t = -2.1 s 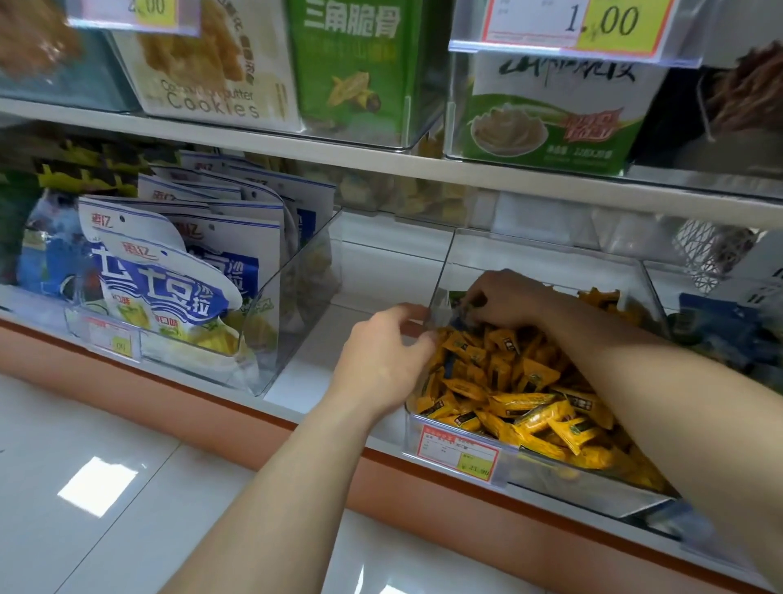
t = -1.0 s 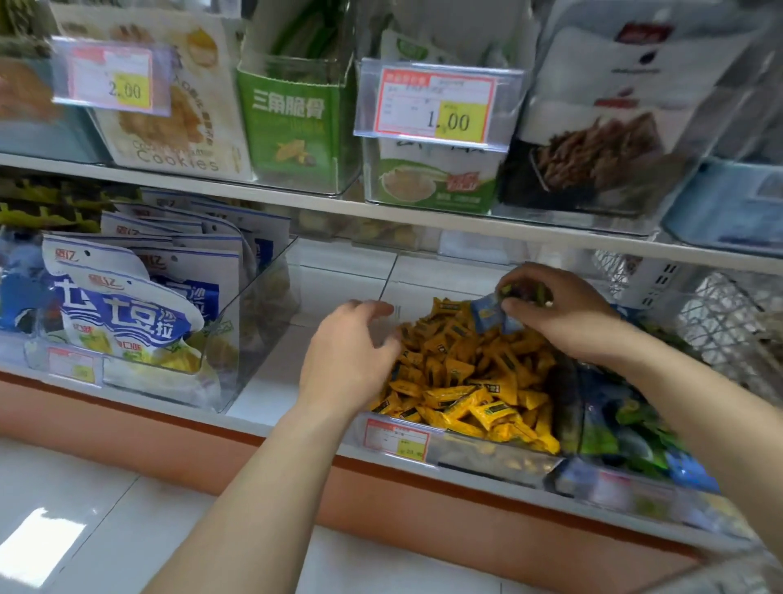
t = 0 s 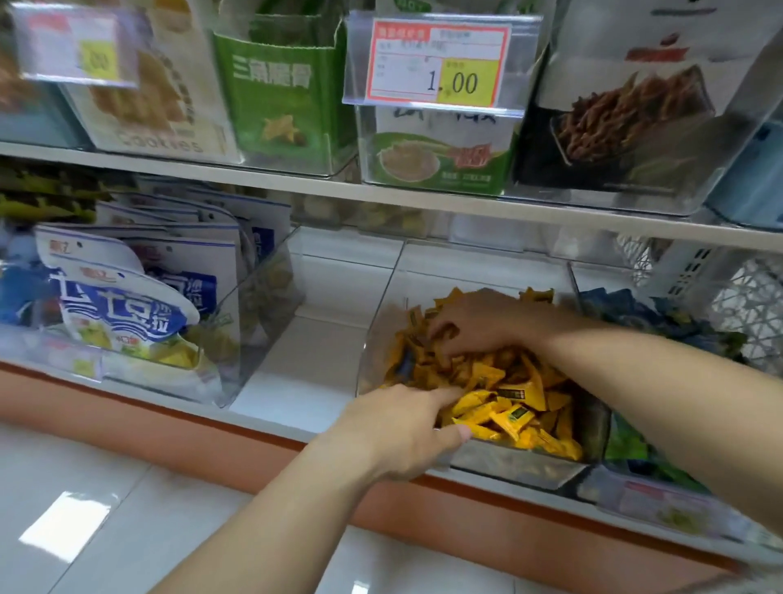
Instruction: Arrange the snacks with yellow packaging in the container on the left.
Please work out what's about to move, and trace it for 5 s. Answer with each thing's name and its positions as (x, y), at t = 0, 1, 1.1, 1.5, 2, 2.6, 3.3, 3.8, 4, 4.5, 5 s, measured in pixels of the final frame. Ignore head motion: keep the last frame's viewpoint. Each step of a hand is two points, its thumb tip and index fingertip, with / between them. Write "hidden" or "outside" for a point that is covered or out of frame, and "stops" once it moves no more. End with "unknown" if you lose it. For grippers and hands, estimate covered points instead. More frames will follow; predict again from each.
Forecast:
blue and green snack packet: (405, 364) (397, 331) (418, 310) (690, 326) hidden hidden hidden hidden hidden hidden hidden
left hand: (469, 424)/(466, 380) (363, 351)/(362, 333) (366, 339)/(364, 319) (506, 357)/(499, 326) (547, 398)/(543, 362) (571, 361)/(560, 314) (461, 331)/(455, 301) (540, 387)/(537, 344) (545, 399)/(533, 348) (536, 382)/(536, 362) (476, 340)/(490, 300)
right hand: (435, 349)/(421, 342) (394, 330)/(396, 321) (414, 303)/(416, 299) (654, 323)/(659, 314) (584, 374)/(564, 332) (594, 378)/(588, 316) (586, 377)/(586, 317) stops

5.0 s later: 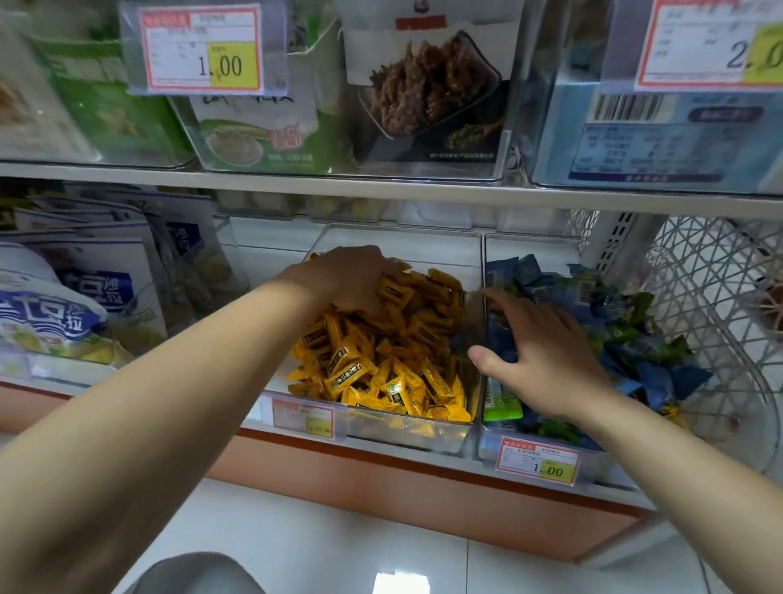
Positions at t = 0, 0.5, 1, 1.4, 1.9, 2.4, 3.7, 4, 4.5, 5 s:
blue and green snack packet: hidden hidden hidden (424, 295) (575, 263) (546, 266) (546, 266) (546, 266) hidden hidden
blue and green snack packet: hidden hidden hidden hidden hidden hidden (406, 311) (431, 302) (499, 295) (575, 264)
left hand: (388, 318)/(406, 277) (462, 340)/(468, 332) (451, 364)/(456, 348) (450, 316)/(438, 289) (436, 278)/(440, 274) (434, 322)/(436, 292) (433, 287)/(432, 276) (434, 276)/(432, 276) (489, 284)/(475, 277) (423, 328)/(419, 318)
right hand: (471, 344)/(484, 289) (472, 345)/(484, 288) (471, 346)/(484, 287) (464, 347)/(482, 283) (578, 275)/(562, 248) (466, 330)/(480, 275) (465, 329)/(480, 274) (454, 315)/(451, 279) (502, 291)/(504, 275) (545, 288)/(550, 273)

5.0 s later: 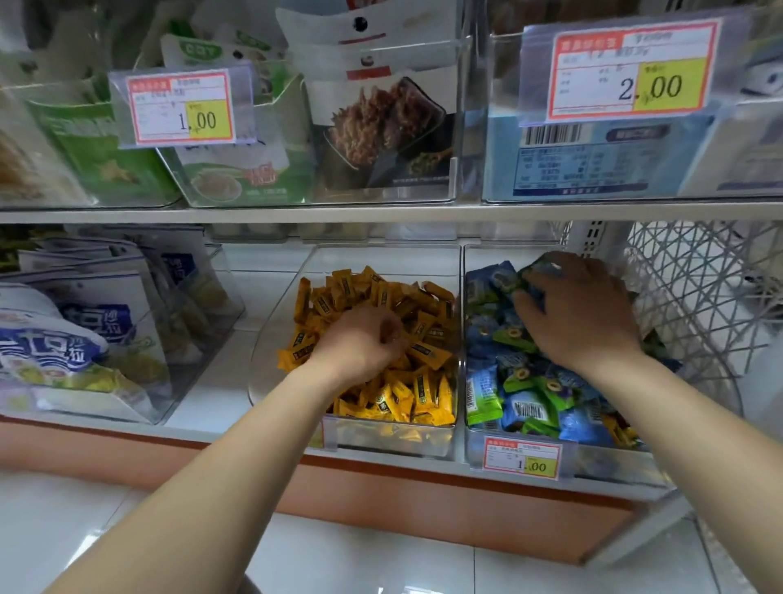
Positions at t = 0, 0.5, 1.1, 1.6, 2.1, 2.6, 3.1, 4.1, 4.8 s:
left hand: (409, 338)/(405, 329) (444, 383)/(435, 336) (430, 387)/(440, 353) (383, 331)/(376, 274) (413, 383)/(393, 368) (430, 403)/(402, 333) (424, 394)/(385, 346) (408, 298)/(419, 304) (406, 310)/(402, 285)
right hand: (518, 293)/(524, 278) (444, 345)/(460, 291) stops

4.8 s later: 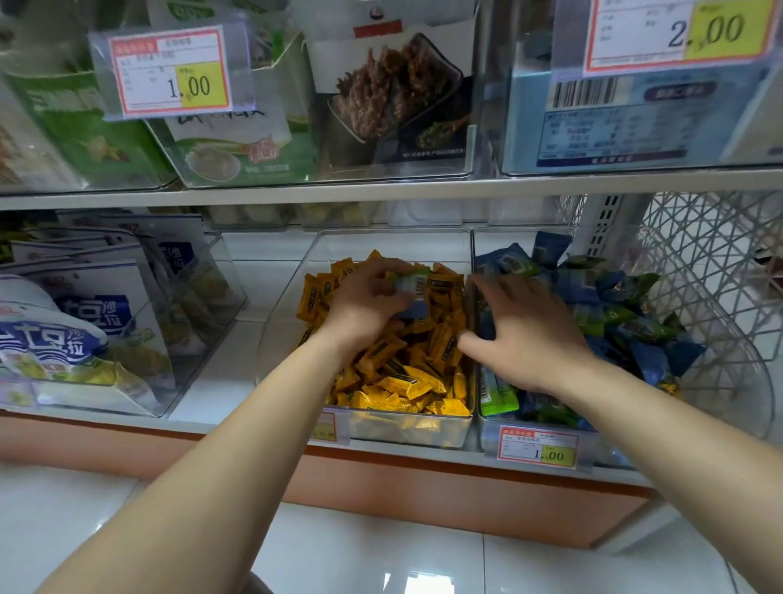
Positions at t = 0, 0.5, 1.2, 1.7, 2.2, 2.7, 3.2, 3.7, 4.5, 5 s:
blue and green snack packet: (412, 295) (519, 265) (508, 261) stops
left hand: (414, 297)/(410, 270) (405, 303)/(406, 283) (455, 298)/(444, 261) (393, 337)/(407, 313) (436, 285)/(420, 268) (439, 318)/(413, 293) (423, 277)/(419, 292) (389, 310)/(395, 298) (411, 298)/(354, 294) (387, 252)/(403, 274)
right hand: (457, 331)/(473, 274) (522, 271)/(518, 254) (459, 326)/(472, 268) stops

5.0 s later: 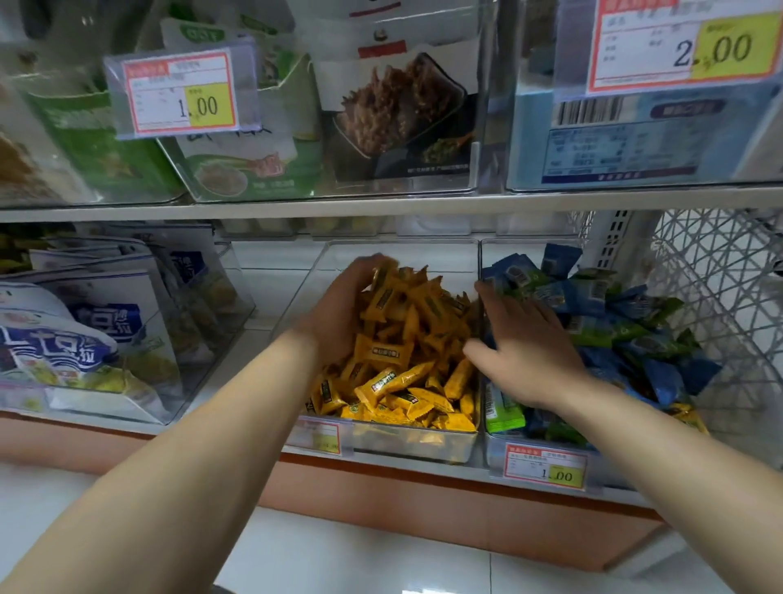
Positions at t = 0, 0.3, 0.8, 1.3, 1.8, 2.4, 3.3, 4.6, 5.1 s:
left hand: (393, 263)/(409, 285) (363, 284)/(366, 298) (433, 315)/(381, 299) (414, 306)/(395, 264) (447, 369)/(453, 344) (369, 347)/(354, 331) (424, 389)/(399, 349) (371, 321)/(363, 290) (453, 357)/(396, 333)

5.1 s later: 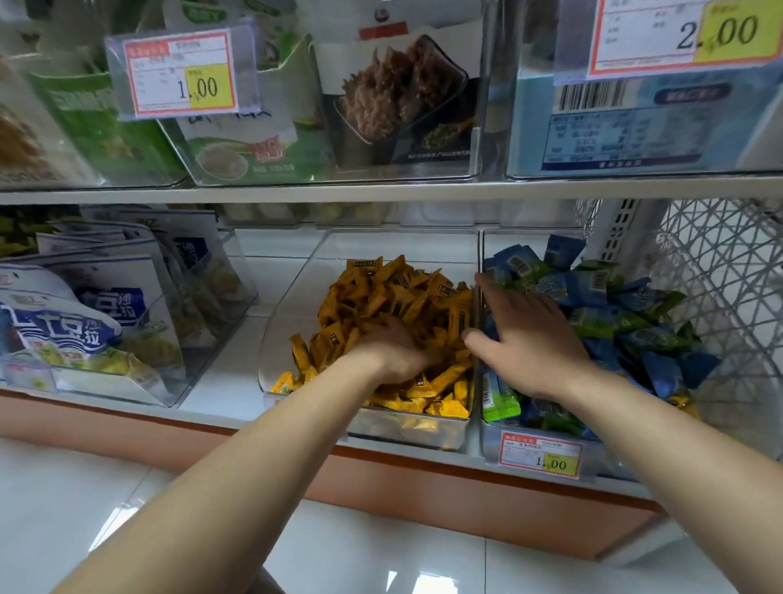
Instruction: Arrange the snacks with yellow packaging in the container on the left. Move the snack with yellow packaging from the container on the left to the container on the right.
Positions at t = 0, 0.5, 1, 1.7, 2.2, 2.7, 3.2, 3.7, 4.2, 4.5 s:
clear bin of yellow snacks: (382, 338) (382, 338) (382, 338) (382, 338) (380, 339) (343, 335) (336, 335) (340, 335) (365, 336) (363, 335)
small bunch of yellow snack packets: hidden hidden hidden hidden hidden hidden (657, 437) (657, 437) (636, 434) (631, 428)
left hand: (451, 347)/(396, 323) (450, 305)/(411, 285) (429, 298)/(386, 264) (417, 305)/(408, 288) (455, 360)/(464, 330) (403, 354)/(395, 320) (502, 371)/(446, 289) (489, 364)/(452, 286) (478, 363)/(484, 304) (476, 366)/(488, 325)
right hand: (463, 328)/(476, 273) (462, 327)/(476, 273) (465, 328)/(475, 272) (458, 326)/(474, 267) (499, 296)/(490, 285) (549, 397)/(527, 337) (523, 358)/(523, 314) (600, 321)/(596, 296) (634, 410)/(654, 422) (560, 402)/(558, 356)

